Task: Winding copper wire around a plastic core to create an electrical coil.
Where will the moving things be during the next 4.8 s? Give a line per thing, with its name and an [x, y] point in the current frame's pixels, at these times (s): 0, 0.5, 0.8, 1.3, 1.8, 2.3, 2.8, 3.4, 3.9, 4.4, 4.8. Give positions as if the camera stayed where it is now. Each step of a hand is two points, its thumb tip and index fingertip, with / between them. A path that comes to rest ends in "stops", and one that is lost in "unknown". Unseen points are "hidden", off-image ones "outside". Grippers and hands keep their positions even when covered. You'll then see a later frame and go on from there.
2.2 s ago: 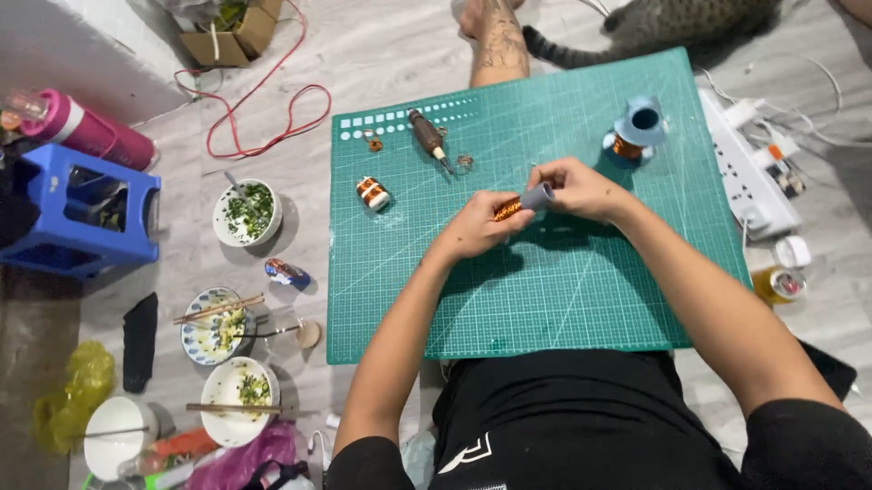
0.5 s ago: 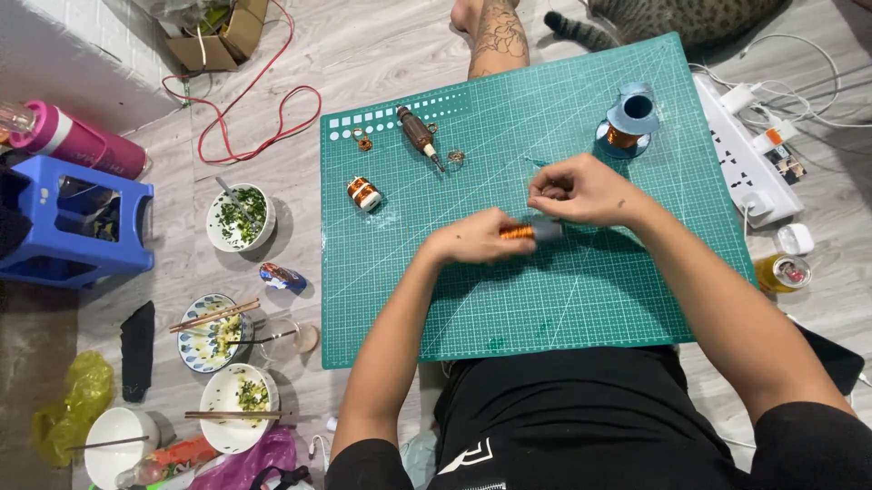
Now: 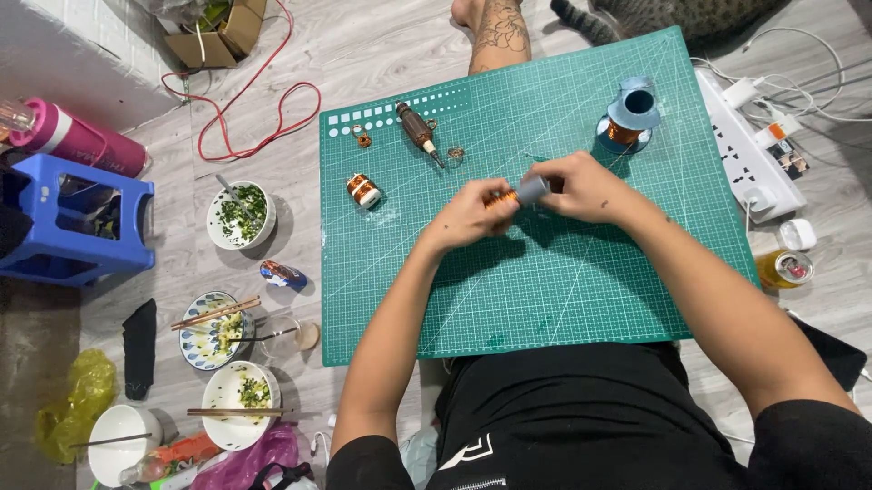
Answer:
grey plastic tube wound with copper wire: [515, 197] [506, 190] [501, 173] [517, 224] [505, 196] [502, 187] [509, 200] [489, 168] stops
blue spool of copper wire: [628, 118] [628, 118] [628, 118] [628, 118] [628, 118] [628, 118] [628, 118] [628, 118] [566, 165] stops
left hand: [516, 199]/[511, 205] [520, 201]/[506, 189] [509, 172]/[504, 193] [528, 224]/[512, 242] [517, 211]/[499, 195] [510, 189]/[498, 193] [525, 216]/[506, 200] [510, 176]/[499, 168] [501, 168]/[493, 166] stops
right hand: [530, 192]/[527, 190] [527, 198]/[524, 194] [531, 187]/[528, 185] [529, 206]/[530, 203] [529, 205]/[531, 204] [528, 202]/[537, 200] [527, 202]/[534, 200] [524, 194]/[516, 181] [564, 153]/[576, 158] [611, 134]/[612, 126] [725, 111]/[735, 92]

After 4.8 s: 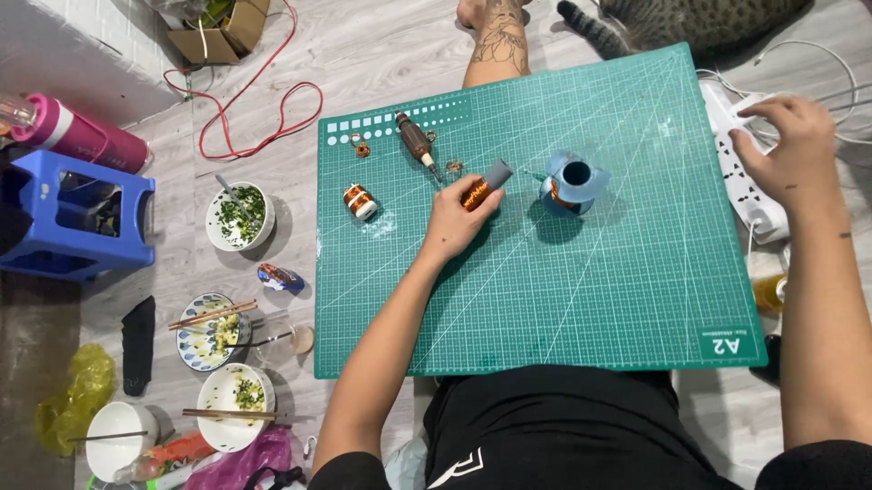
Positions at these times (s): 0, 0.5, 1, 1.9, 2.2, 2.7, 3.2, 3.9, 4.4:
grey plastic tube wound with copper wire: [482, 188] [498, 166] [498, 160] [484, 190] [482, 204] [399, 216] [224, 247] [467, 260] [504, 283]
blue spool of copper wire: [571, 185] [571, 185] [571, 185] [571, 185] [555, 183] [567, 158] [582, 145] [590, 145] [590, 145]
left hand: [501, 195]/[493, 190] [514, 176]/[508, 174] [512, 165]/[509, 159] [502, 197]/[499, 188] [500, 214]/[497, 201] [421, 212]/[422, 213] [234, 244]/[245, 241] [488, 274]/[479, 263] [506, 301]/[488, 299]
right hand: [737, 135]/[747, 116] [716, 77]/[719, 58] [690, 30]/outside [595, 187]/[589, 149] [579, 171]/[567, 165] [570, 156]/[581, 155] [589, 139]/[615, 156] [502, 272]/[491, 257] [520, 251]/[517, 251]

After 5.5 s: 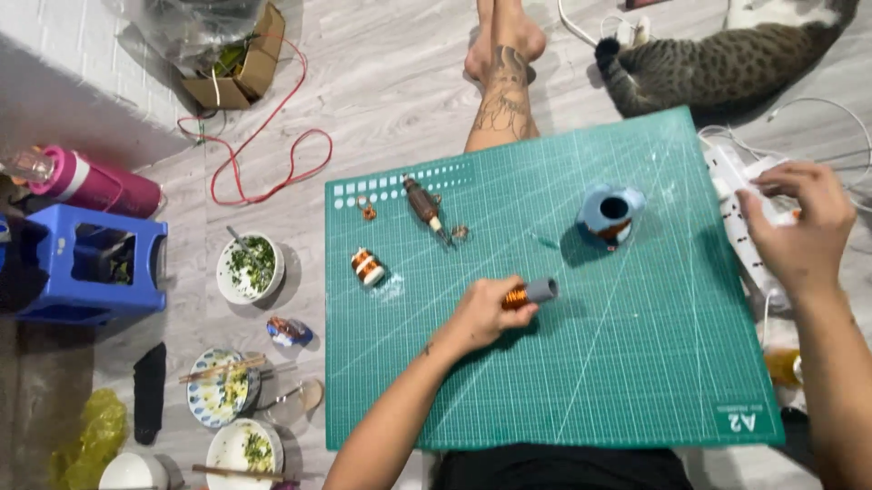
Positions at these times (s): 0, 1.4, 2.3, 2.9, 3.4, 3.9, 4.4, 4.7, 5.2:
grey plastic tube wound with copper wire: [526, 294] [510, 294] [484, 271] [512, 335] [494, 285] [514, 325] [503, 285] [498, 280] [498, 273]
left hand: [540, 314]/[523, 305] [526, 309]/[508, 295] [493, 296]/[478, 284] [516, 347]/[501, 353] [508, 309]/[489, 301] [517, 334]/[502, 341] [515, 300]/[514, 289] [475, 263]/[513, 267] [505, 280]/[511, 273]
right hand: [736, 199]/[750, 187] [546, 297]/[534, 265] [511, 311]/[513, 308] [518, 312]/[514, 306] [519, 315]/[519, 314] [529, 304]/[522, 303] [522, 301]/[520, 299] [522, 294]/[514, 287] [524, 290]/[519, 287]

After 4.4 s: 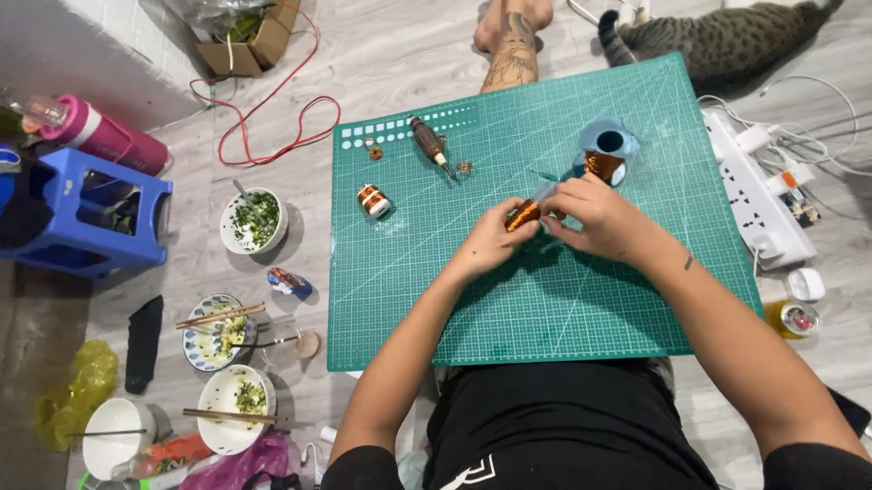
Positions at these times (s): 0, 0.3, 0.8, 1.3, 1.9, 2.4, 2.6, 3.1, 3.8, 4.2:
grey plastic tube wound with copper wire: [527, 211] [523, 201] [525, 193] [517, 200] [284, 248] [322, 252] [467, 247] [499, 241] [506, 234] [521, 299]
blue spool of copper wire: [605, 154] [605, 154] [605, 154] [609, 169] [620, 137] [632, 133] stops
left hand: [539, 225]/[537, 218] [502, 180]/[539, 192] [532, 197]/[537, 195] [532, 205]/[528, 211] [285, 232]/[291, 245] [339, 262]/[340, 249] [483, 260]/[485, 240] [514, 261]/[503, 250] [504, 251]/[497, 253] [510, 302]/[507, 304]
right hand: [548, 219]/[547, 215] [548, 211]/[542, 200] [551, 208]/[547, 203] [615, 136]/[621, 159] [627, 116]/[655, 133] [592, 130]/[616, 126] [516, 264]/[504, 217] [541, 260]/[536, 263] [536, 258]/[530, 254] [533, 255]/[526, 254]

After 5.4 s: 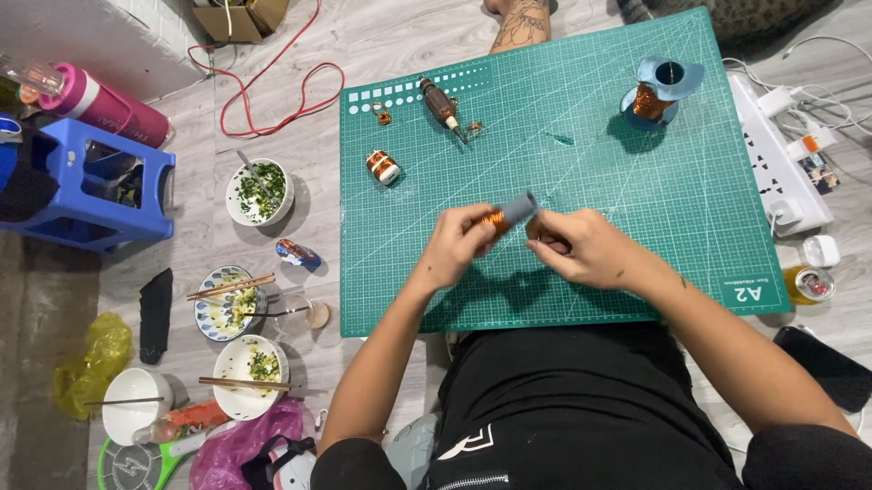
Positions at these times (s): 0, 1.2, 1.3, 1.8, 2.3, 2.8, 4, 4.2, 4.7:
grey plastic tube wound with copper wire: [504, 216] [517, 190] [524, 198] [520, 202] stops
brown handheld rotary tool: [439, 103] [439, 103] [439, 103] [434, 103] [445, 55] [802, 131] [733, 76] [729, 72] [722, 69]
left hand: [498, 225]/[498, 239] [528, 200]/[517, 189] [532, 212]/[521, 196] [532, 216]/[520, 200] [532, 215]/[519, 203] [535, 217]/[520, 204] [530, 213]/[520, 201] stops
right hand: [532, 244]/[538, 246] [526, 139]/[531, 136] [495, 125]/[503, 123] [445, 123]/[462, 123] [468, 73]/[471, 102] [814, 179]/[791, 195] [742, 89]/[734, 100] [738, 85]/[728, 97] [734, 81]/[722, 94]

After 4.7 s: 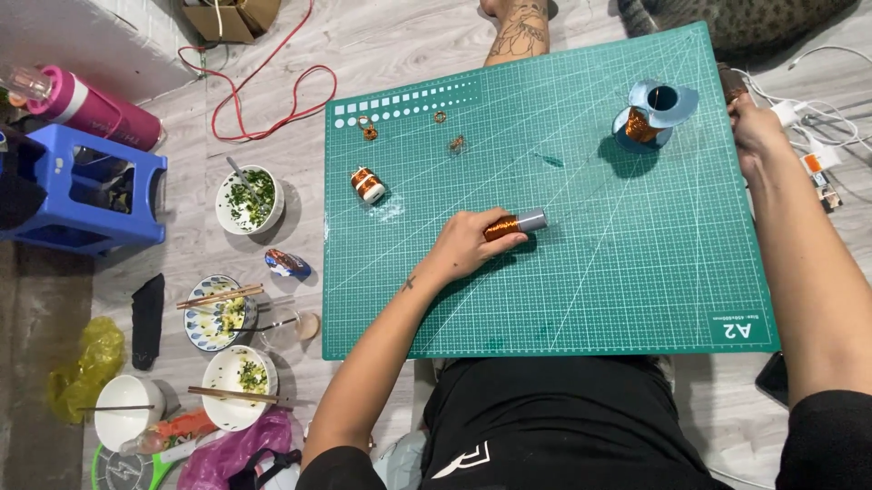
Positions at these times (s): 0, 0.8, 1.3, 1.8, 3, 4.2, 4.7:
grey plastic tube wound with copper wire: [511, 225] [514, 215] [508, 212] [508, 207] [497, 216] [485, 176] [540, 233]
brown handheld rotary tool: [732, 86] [744, 47] [741, 47] outside [489, 148] [432, 199] [432, 199]
left hand: [522, 237]/[512, 222] [524, 225]/[515, 215] [519, 221]/[510, 211] [520, 218]/[514, 212] [512, 226]/[500, 221] [504, 186]/[499, 198] [548, 247]/[524, 255]
right hand: [745, 95]/[731, 108] [749, 60]/[738, 78] [748, 58]/[734, 81] [850, 32]/[827, 46] [525, 160]/[532, 148] [531, 200]/[531, 201] [538, 201]/[541, 199]

